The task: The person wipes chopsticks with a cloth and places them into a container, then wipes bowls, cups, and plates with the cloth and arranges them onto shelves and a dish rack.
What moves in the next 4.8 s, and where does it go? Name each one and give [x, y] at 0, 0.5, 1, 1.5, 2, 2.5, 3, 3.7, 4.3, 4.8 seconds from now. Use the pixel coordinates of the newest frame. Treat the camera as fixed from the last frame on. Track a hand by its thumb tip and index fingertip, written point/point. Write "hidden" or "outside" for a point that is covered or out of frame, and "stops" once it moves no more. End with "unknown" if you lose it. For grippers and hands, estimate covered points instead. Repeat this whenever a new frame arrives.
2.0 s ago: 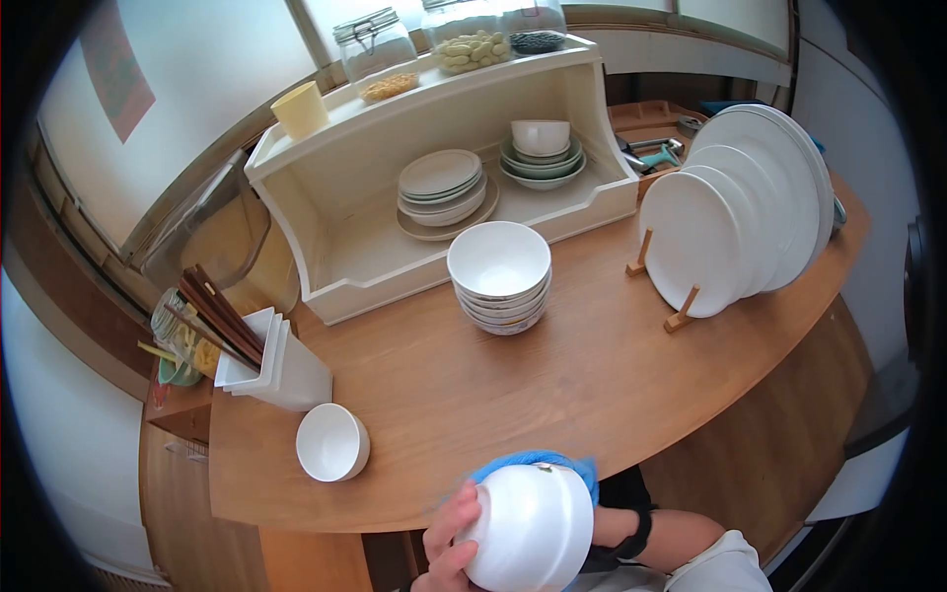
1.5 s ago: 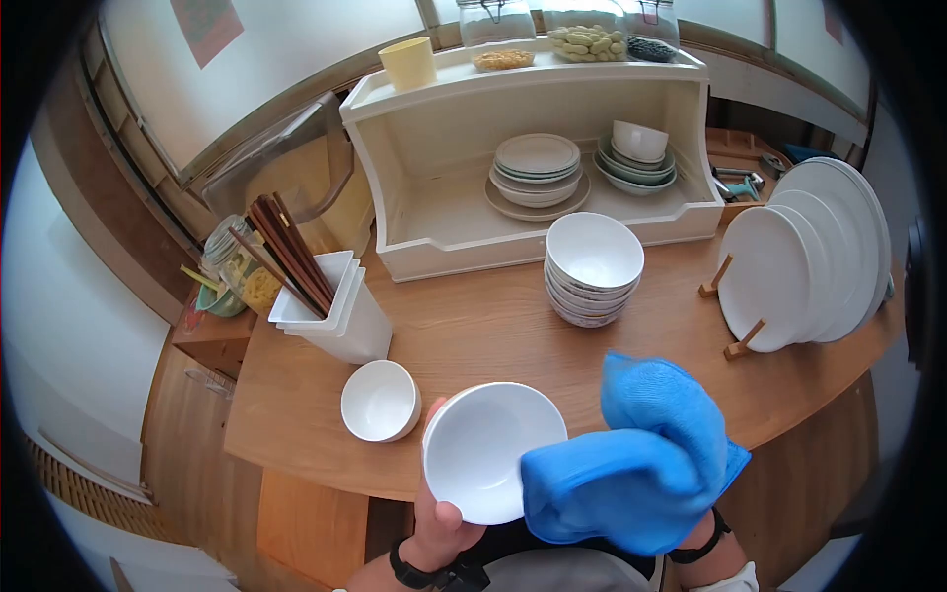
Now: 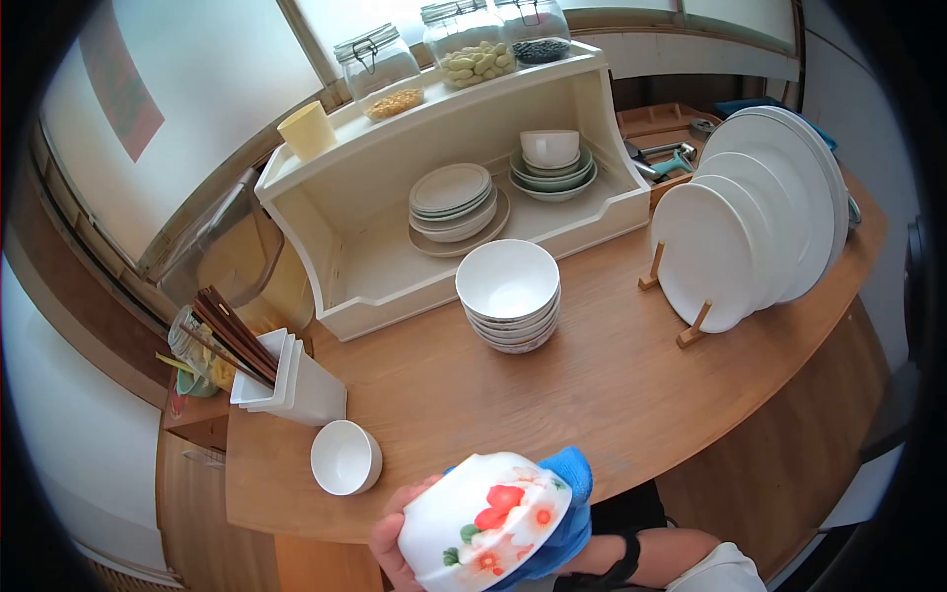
white bowl with red flower pattern: [482, 521] [503, 509] [503, 353] [504, 251] [517, 265] [516, 264] [507, 269] [482, 275] [477, 268] [345, 212]
blue cloth: [559, 511] [567, 516] [634, 445] [630, 426] [632, 429] [632, 427] [645, 314] [615, 330] stops
stack of patterned white bowls: [511, 299] [511, 299] [511, 299] [511, 299] [511, 299] [511, 299] [511, 299] [511, 299] [507, 309] [385, 247]
left hand: [399, 522]/[421, 475] [474, 560]/[413, 505] [425, 323]/[432, 308] [445, 237]/[443, 233] [459, 248]/[458, 244] [459, 245]/[460, 252] [451, 254]/[454, 268] [419, 275]/[446, 293] [428, 283]/[468, 284] [308, 231]/[350, 240]
right hand: [488, 513]/[461, 474] [516, 539]/[512, 488] [613, 472]/[609, 419] [620, 454]/[621, 403] [617, 456]/[623, 405] [615, 453]/[626, 400] [630, 333]/[628, 312] [526, 267]/[552, 209] [488, 271]/[506, 267] [340, 227]/[374, 220]

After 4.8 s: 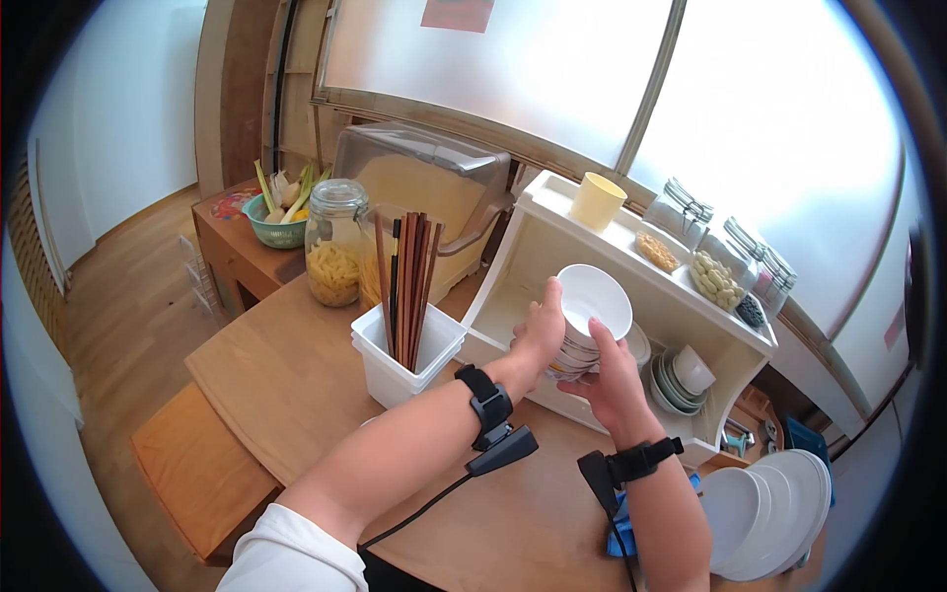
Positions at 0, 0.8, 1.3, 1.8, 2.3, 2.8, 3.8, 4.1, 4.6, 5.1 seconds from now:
white bowl with red flower pattern: [592, 305] [551, 275] [548, 274] stops
stack of patterned white bowls: [579, 348] [542, 310] [539, 308] [542, 307] [531, 307] stops
stack of white and beige plates: [635, 349] [635, 349] [635, 349] [635, 349] [635, 349] [609, 360] [601, 451] [562, 500] [554, 502] [552, 496]
small white plate with thin rim line: [620, 335] [620, 335] [620, 335] [620, 335] [620, 335] [619, 336] [616, 420] [582, 477] [574, 482] [576, 487]
left hand: [552, 282]/[547, 306] [515, 261]/[527, 277] [511, 264]/[524, 276] [518, 292]/[512, 285] [562, 315]/[544, 307] [601, 319]/[568, 322] [595, 415]/[565, 389] [556, 470]/[535, 440] [550, 469]/[536, 449] [431, 537]/[436, 495]
right hand: [595, 322]/[593, 326] [552, 284]/[552, 288] [560, 284]/[555, 291] [569, 280]/[566, 296] [629, 306]/[632, 321] [642, 334]/[644, 345] [643, 438]/[637, 430] [606, 502]/[600, 487] [609, 519]/[607, 499] [600, 549]/[644, 504]

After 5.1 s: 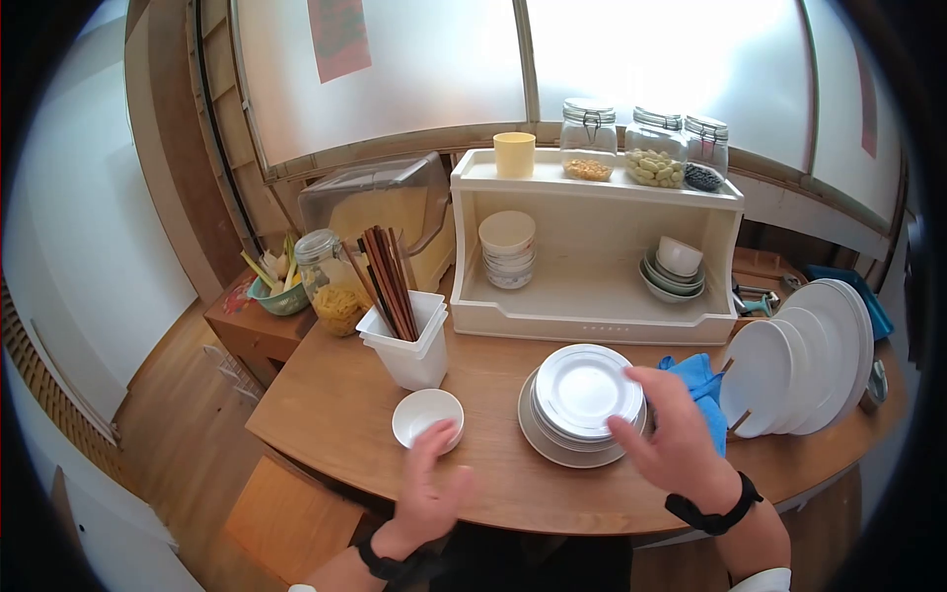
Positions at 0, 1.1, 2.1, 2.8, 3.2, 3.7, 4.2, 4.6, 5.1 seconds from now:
blue cloth: [698, 394] [698, 394] [698, 394] [698, 394] [698, 394] [674, 425] [696, 412] [640, 402] [588, 446]
small white bowl: [428, 420] [513, 278] [503, 231] stops
small white plate with thin rim line: [589, 391] [589, 391] [589, 391] [589, 391] [589, 391] [593, 391] [581, 365] [599, 425] [532, 468]
left hand: [464, 466]/[454, 426] [386, 452]/[380, 432] [389, 442]/[390, 433] [396, 450]/[397, 439] [426, 452]/[430, 447] [571, 372]/[550, 360] [548, 337]/[539, 330] [603, 429]/[600, 395] [512, 485]/[544, 441]
right hand: [611, 426]/[634, 370] [483, 314]/[496, 247] [475, 240]/[503, 204] [481, 243]/[497, 208] [652, 368]/[663, 319] [685, 441]/[700, 405] [722, 442]/[726, 411] [612, 469]/[662, 414] [578, 508]/[606, 464]

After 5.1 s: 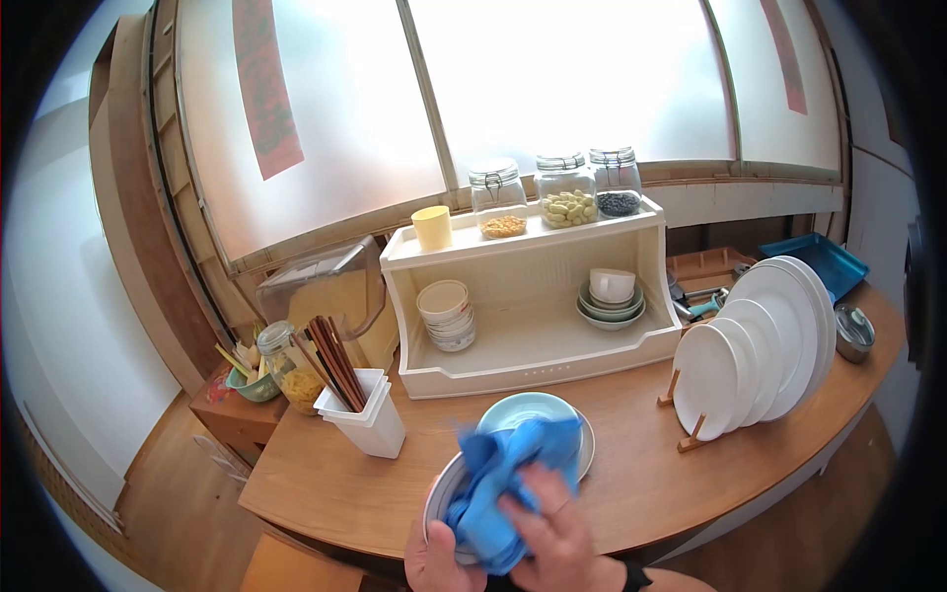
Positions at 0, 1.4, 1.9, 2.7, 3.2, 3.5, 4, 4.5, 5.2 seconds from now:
blue cloth: [511, 481] [542, 506] [543, 499] [519, 522] [521, 529] [518, 524] [518, 528] [499, 550] [609, 449]
small white plate with thin rim line: [448, 503] [476, 534] [485, 525] [456, 536] [444, 551] [458, 516] [455, 526] [440, 519] [413, 496]
left hand: [433, 519]/[464, 481] [436, 557]/[446, 522] [448, 553]/[446, 526] [430, 558]/[434, 511] [449, 568]/[459, 518] [435, 560]/[426, 510] [417, 566]/[427, 520] [380, 529]/[393, 502] [376, 490]/[391, 477]
right hand: [504, 536]/[511, 495] [527, 547]/[527, 503] [510, 528]/[509, 490] [503, 532]/[502, 498] [493, 542]/[491, 494] [500, 530]/[506, 500] [494, 551]/[505, 505] [523, 535]/[518, 509] [610, 441]/[605, 434]

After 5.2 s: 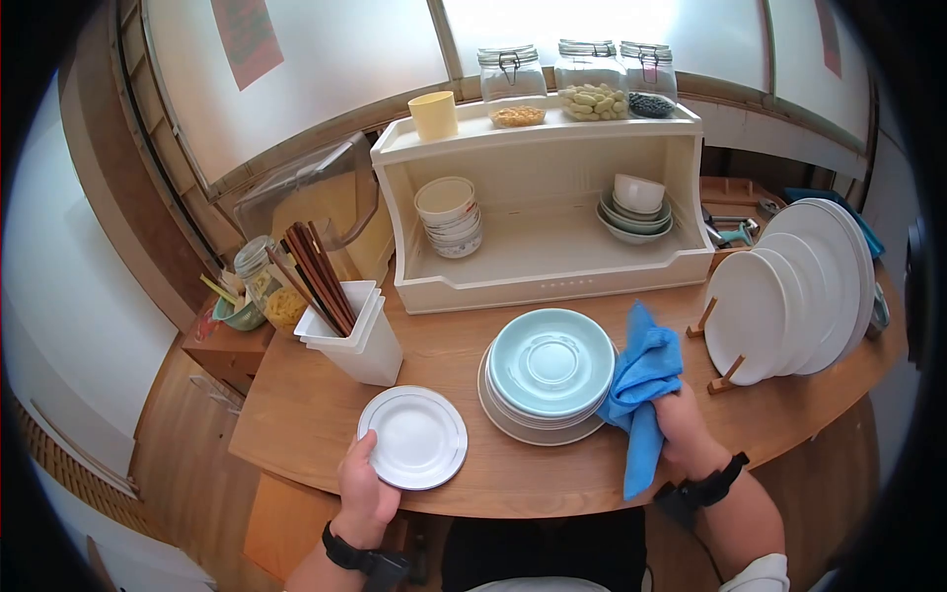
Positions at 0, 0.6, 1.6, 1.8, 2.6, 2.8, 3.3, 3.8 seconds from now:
blue cloth: [642, 385] [631, 364] [635, 361] [644, 363] [701, 349] [686, 433] [566, 557] [544, 532]
light blue saucer: [552, 361] [552, 361] [552, 361] [578, 355] [591, 357] [629, 471] [543, 579] outside
left hand: [370, 432]/[387, 414] [383, 417]/[385, 404] [470, 388]/[459, 361] [533, 347]/[509, 335] [531, 347]/[519, 333] [568, 486]/[554, 445] outside outside
right hand: [645, 377]/[638, 367] [614, 356]/[612, 347] [630, 351]/[633, 342] [642, 357]/[643, 344] [698, 368]/[699, 348] [670, 439]/[659, 411] [587, 545]/[550, 525] [568, 590]/[533, 560]

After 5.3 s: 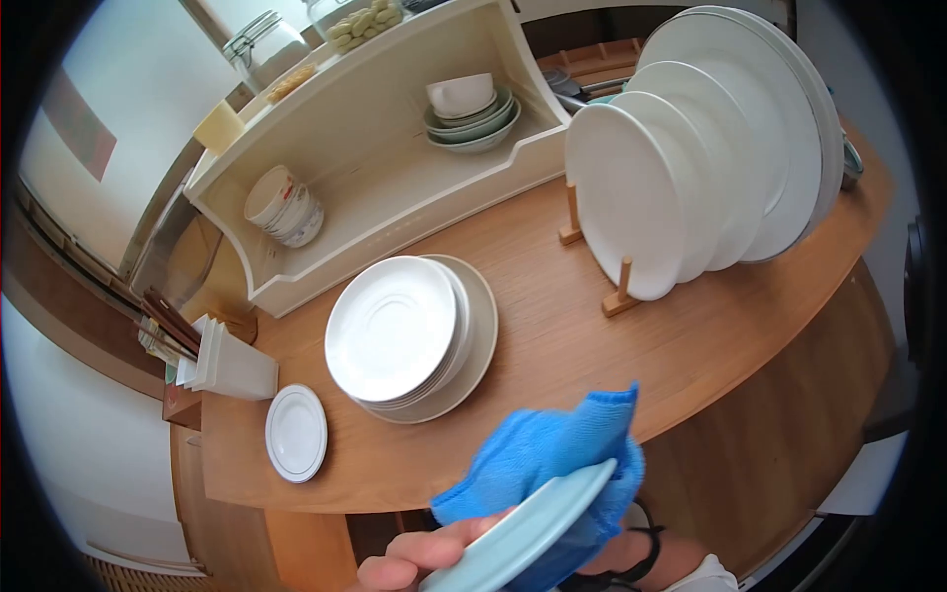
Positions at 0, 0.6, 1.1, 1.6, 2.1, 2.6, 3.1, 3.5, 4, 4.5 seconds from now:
blue cloth: [547, 471] [474, 514] [326, 566] [332, 523] [349, 565] [351, 561] [347, 554] [366, 534] [533, 487] [560, 465]
light blue saucer: [521, 533] [447, 456] [368, 527] [285, 566] [285, 572] [310, 572] [306, 576] [320, 549] [246, 455] [272, 433]
left hand: outside/[411, 554] [384, 518]/[413, 441] [302, 580]/[315, 520] outside/[284, 525] [294, 576]/[285, 542] [315, 591]/[313, 544] [297, 590]/[293, 544] [299, 585]/[308, 549] [225, 473]/[227, 450] [251, 445]/[259, 430]
right hand: [557, 524]/[546, 475] [501, 546]/[502, 513] outside/[332, 572] [343, 555]/[325, 493] [372, 582]/[343, 539] [347, 582]/[327, 530] [319, 570]/[338, 546] [352, 536]/[361, 505] [478, 525]/[472, 470] [530, 515]/[507, 467]

